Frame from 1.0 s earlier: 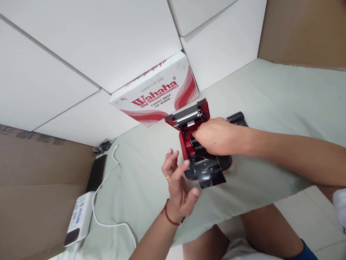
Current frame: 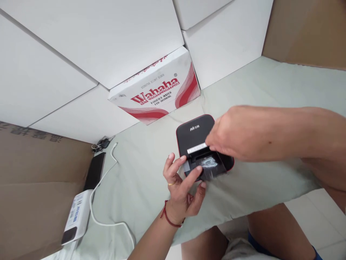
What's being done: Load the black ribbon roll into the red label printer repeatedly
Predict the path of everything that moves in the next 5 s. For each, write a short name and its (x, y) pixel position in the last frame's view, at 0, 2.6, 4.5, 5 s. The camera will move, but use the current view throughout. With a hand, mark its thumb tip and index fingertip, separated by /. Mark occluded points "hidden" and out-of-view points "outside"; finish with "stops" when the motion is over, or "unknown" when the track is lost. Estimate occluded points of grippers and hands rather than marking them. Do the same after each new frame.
hinged lid of the red label printer: (197, 134) (188, 112) stops
black ribbon roll: hidden (201, 140) (227, 131) (227, 131)
black ribbon roll: (238, 118) (238, 118) (244, 114) (232, 144)
left hand: (199, 180)/(199, 169) (183, 161)/(184, 142) (181, 160)/(182, 145) (181, 159)/(183, 145)
right hand: (215, 155)/(221, 152) (208, 138)/(207, 142) (244, 102)/(254, 110) (221, 128)/(213, 122)

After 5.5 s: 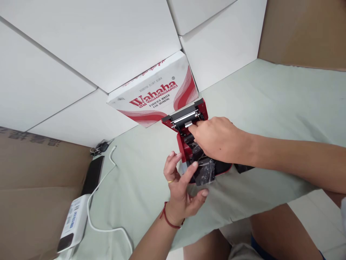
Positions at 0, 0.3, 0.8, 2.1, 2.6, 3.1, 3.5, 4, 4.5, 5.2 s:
black ribbon roll: (226, 130) (226, 130) (226, 130) (226, 130) (226, 130) (226, 130) (226, 130) (226, 130) (232, 143) (198, 141)
black ribbon roll: (197, 145) (199, 145) (200, 144) hidden (198, 145) (199, 145) (226, 117) hidden hidden (238, 117)
left hand: (207, 190)/(195, 165) (203, 180)/(204, 169) (197, 179)/(205, 170) (184, 163)/(168, 138) (183, 163)/(178, 142) (184, 163)/(180, 142) (183, 163)/(181, 143) (183, 163)/(181, 144) (182, 163)/(181, 145) (201, 189)/(194, 163)
right hand: (202, 136)/(198, 136) (201, 140)/(200, 142) (195, 119)/(190, 112) unknown

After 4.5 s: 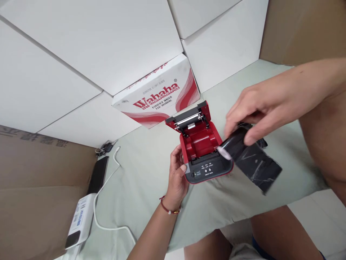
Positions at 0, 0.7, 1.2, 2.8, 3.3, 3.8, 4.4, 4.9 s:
hinged lid of the red label printer: (188, 116) (188, 116) (185, 115) (194, 132) (187, 116) stops
black ribbon roll: (234, 144) (199, 142) (199, 142) hidden (200, 144) (212, 137) (224, 130) (225, 131)
left hand: (184, 163)/(183, 145) (203, 189)/(196, 164) (202, 183)/(203, 168) (187, 164)/(171, 140) (186, 164)/(179, 145) stops
right hand: (226, 112)/(236, 122) (202, 136)/(200, 136) (195, 113)/(183, 98) (243, 172)/(241, 187) (203, 140)/(200, 141) unknown

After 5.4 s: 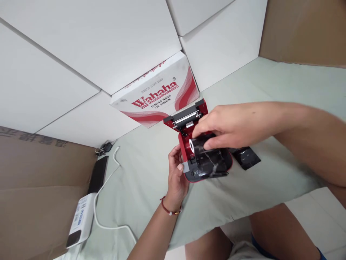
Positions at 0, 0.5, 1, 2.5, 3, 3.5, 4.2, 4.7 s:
black ribbon roll: (225, 129) (225, 129) (225, 129) (225, 129) (225, 129) (225, 129) (225, 129) (246, 133)
black ribbon roll: (220, 131) (199, 141) (199, 143) hidden (200, 147) (200, 146) (247, 123) (255, 159)
left hand: (181, 163)/(181, 146) (203, 182)/(201, 165) (206, 187)/(205, 170) (187, 164)/(167, 140) (186, 163)/(178, 144) (185, 163)/(181, 144) (191, 160)/(185, 140) (195, 158)/(185, 139)

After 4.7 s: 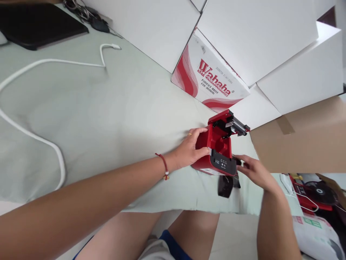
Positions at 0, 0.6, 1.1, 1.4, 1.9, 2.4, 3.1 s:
hinged lid of the red label printer: (230, 122) (230, 122) (230, 122) (230, 122) (230, 122) (230, 122) (231, 130)
black ribbon roll: (236, 162) (226, 142) (219, 140) (218, 146) stops
left hand: (210, 150)/(209, 131) (208, 149)/(208, 132) (209, 149)/(209, 133) (209, 150)/(209, 133) (210, 156)/(218, 145) (228, 189)/(234, 173) (234, 198)/(233, 183)
right hand: (236, 164)/(231, 159) (227, 147)/(223, 137) (220, 143)/(214, 132) (232, 163)/(224, 155) (224, 180)/(228, 166) (243, 178)/(237, 174) (246, 146)/(250, 127)

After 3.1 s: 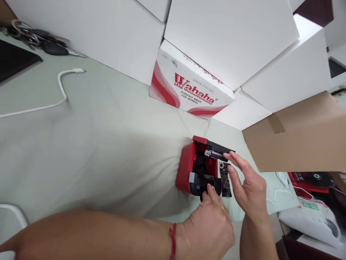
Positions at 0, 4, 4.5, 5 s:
hinged lid of the red label printer: (214, 148) (214, 141) stops
black ribbon roll: (201, 167) (221, 171) (210, 198) (210, 198)
black ribbon roll: (224, 168) (224, 168) (224, 166) (235, 178)
right hand: (229, 166)/(229, 149) (218, 171)/(215, 163) (223, 169)/(226, 160) (231, 182)/(228, 173)

